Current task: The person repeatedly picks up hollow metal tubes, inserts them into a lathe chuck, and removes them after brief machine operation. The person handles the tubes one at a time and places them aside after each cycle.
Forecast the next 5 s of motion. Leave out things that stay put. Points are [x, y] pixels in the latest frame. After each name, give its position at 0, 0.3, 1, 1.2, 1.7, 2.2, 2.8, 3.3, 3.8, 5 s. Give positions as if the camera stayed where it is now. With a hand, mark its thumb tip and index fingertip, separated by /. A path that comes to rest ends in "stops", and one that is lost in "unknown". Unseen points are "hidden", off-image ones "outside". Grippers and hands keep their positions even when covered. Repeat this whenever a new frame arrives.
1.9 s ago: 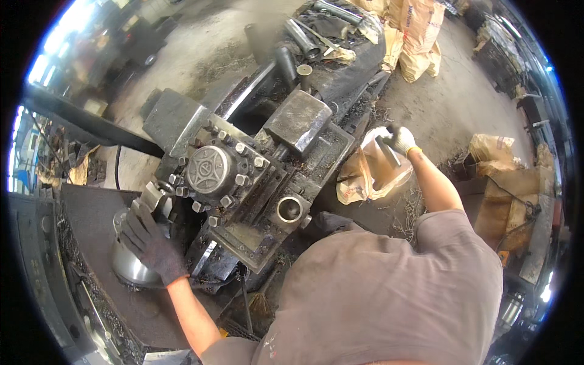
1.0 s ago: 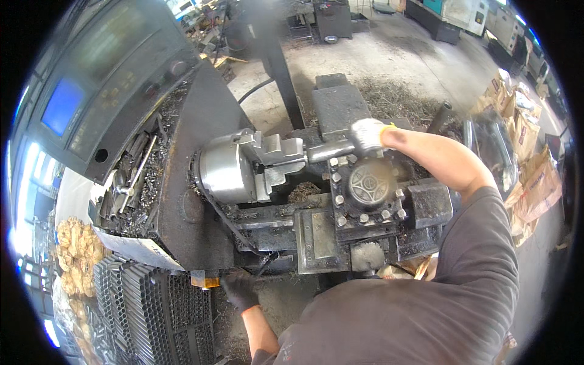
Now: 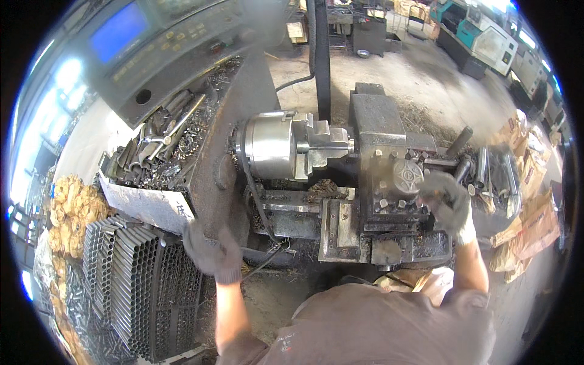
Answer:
left hand: [218, 226]/[198, 218] [232, 63]/[210, 40] outside outside [369, 354]/[371, 354] outside outside outside outside outside
right hand: [434, 202]/[423, 183] [430, 231]/[424, 214] [292, 302]/[280, 299] [282, 307]/[276, 303] [258, 291]/[260, 289] [251, 356]/[251, 354] [251, 340]/[251, 340] [129, 291]/[126, 280] [113, 260]/[113, 256] outside

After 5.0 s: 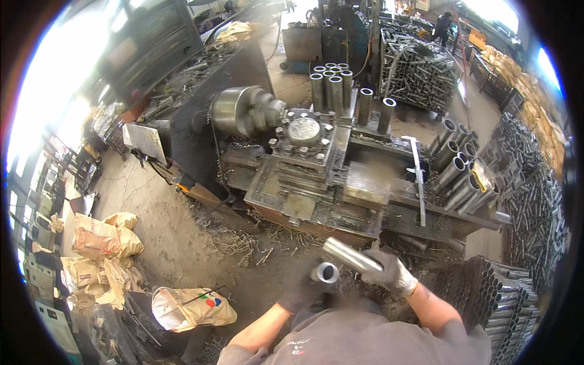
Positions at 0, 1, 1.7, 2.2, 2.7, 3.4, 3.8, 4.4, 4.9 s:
hollow steel tube: [324, 273] [275, 168] [276, 174] [269, 171] [268, 171] [268, 171] [252, 150] [307, 123] [292, 117]
hollow steel tube: [352, 255] [299, 189] stops
hollow steel tube: [285, 113] [285, 113] [290, 119] [285, 112] [307, 120] [334, 131] [296, 97] hidden hidden
left hand: [329, 280]/[325, 261] [286, 181]/[281, 168] [287, 186]/[284, 171] [271, 189]/[273, 166] [290, 123]/[291, 108] [285, 125]/[286, 110] [267, 156]/[266, 147] [207, 179]/[213, 179] [172, 204]/[180, 209]
right hand: [363, 277]/[364, 256] [287, 115]/[304, 98] [295, 127]/[297, 130] [305, 69]/[311, 59] [300, 130]/[303, 129] [358, 148]/[351, 132] [310, 108]/[310, 101] [326, 133]/[332, 127] [297, 127]/[297, 121]

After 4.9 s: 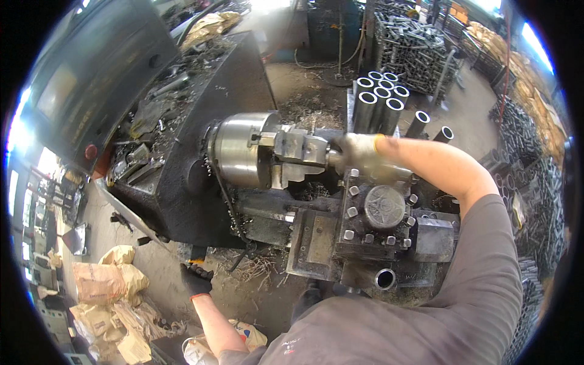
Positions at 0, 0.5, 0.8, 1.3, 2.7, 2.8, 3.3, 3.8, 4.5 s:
hollow steel tube: hidden [380, 158] [462, 159] [453, 319] outside outside outside stops
left hand: [180, 264]/[191, 268] [179, 263]/[178, 261] [127, 158]/[112, 146] [208, 226]/[203, 211] outside outside outside outside outside
right hand: [338, 166]/[333, 153] [398, 168]/[392, 160] [456, 160]/[463, 151] [444, 312]/[453, 293] outside outside outside unknown

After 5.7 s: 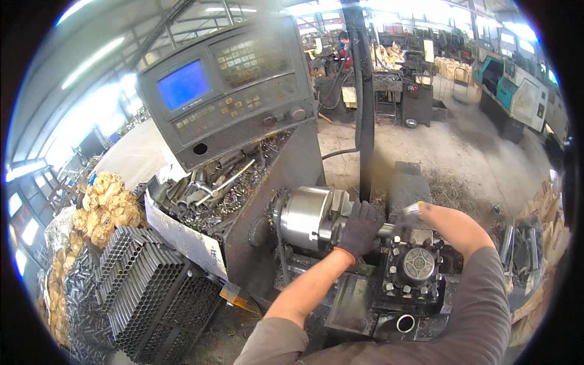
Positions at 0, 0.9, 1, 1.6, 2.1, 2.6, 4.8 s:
hollow steel tube: [388, 230] [468, 345] [456, 362] hidden hidden hidden hidden
hollow steel tube: [397, 325] [397, 325] [397, 325] [403, 294] [388, 231] [376, 227] hidden
left hand: [378, 239]/[380, 216] [365, 235]/[371, 209] [364, 236]/[372, 209] [319, 297]/[318, 283] [220, 305]/[228, 302] [227, 304]/[226, 305] outside
right hand: [393, 234]/[390, 234] [454, 353]/[453, 357] [454, 361]/[458, 363] [421, 303]/[423, 282] [408, 243]/[409, 238] [387, 224]/[384, 203] [229, 357]/[233, 357]

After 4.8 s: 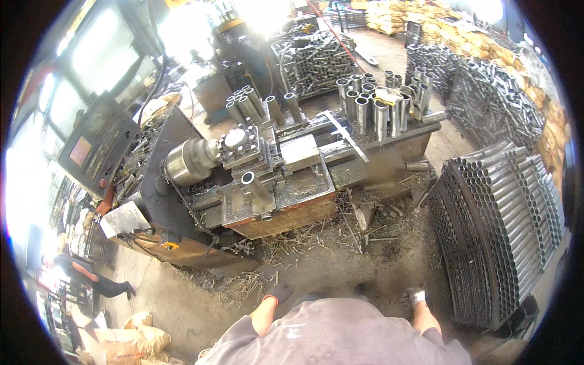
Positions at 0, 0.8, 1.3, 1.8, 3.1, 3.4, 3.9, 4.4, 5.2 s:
hollow steel tube: hidden [223, 148] [223, 148] [223, 148] [230, 145] [232, 148] [246, 139] [234, 135] [234, 135]
hollow steel tube: [255, 186] [255, 186] [255, 186] [255, 186] [255, 186] [255, 186] [255, 186] [255, 186] [231, 153]
left hand: [293, 290]/[288, 288] [196, 262]/[197, 266] [172, 261]/[178, 261] [248, 284]/[253, 287] [221, 226]/[221, 224] [222, 161]/[215, 150] [233, 144]/[224, 136] [224, 196]/[219, 183] [206, 158]/[208, 157]
right hand: [405, 291]/[403, 294] [382, 274]/[384, 271] [353, 178]/[352, 174] [225, 153]/[224, 150] [248, 145]/[247, 145] [242, 151]/[244, 148] [267, 141]/[274, 137] [280, 123]/[282, 117] [233, 126]/[232, 121]

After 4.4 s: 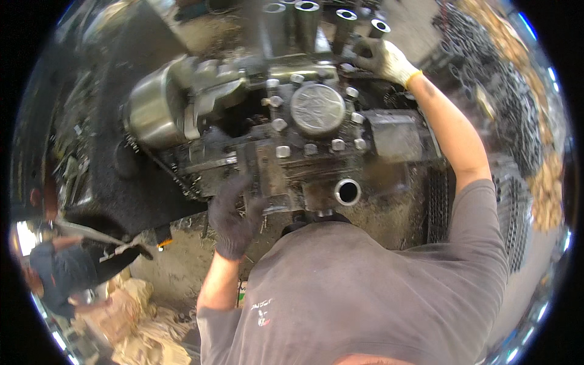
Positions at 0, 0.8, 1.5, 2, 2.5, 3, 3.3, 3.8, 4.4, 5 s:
hollow steel tube: [301, 71] [301, 71] hidden hidden [293, 69] [382, 30] [458, 122] [341, 232] [285, 335] outside
hollow steel tube: [336, 193] [297, 118] [287, 78] [270, 80] [249, 78] [249, 78] [249, 78] [249, 78] [249, 78] hidden
left hand: [268, 194]/[256, 168] [250, 138]/[241, 122] [159, 256]/[171, 252] [158, 250]/[168, 254] [156, 252]/[159, 251] [53, 151]/[38, 151] [68, 173]/[53, 170] [288, 296]/[286, 299] [329, 318]/[328, 318] [375, 325]/[375, 318]
right hand: [356, 63]/[356, 51] [333, 72]/[332, 60] [317, 87]/[319, 74] [292, 87]/[285, 78] [318, 74]/[318, 68] [374, 52]/[381, 40] [432, 133]/[431, 116] [352, 244]/[344, 244] [303, 335]/[290, 329] outside

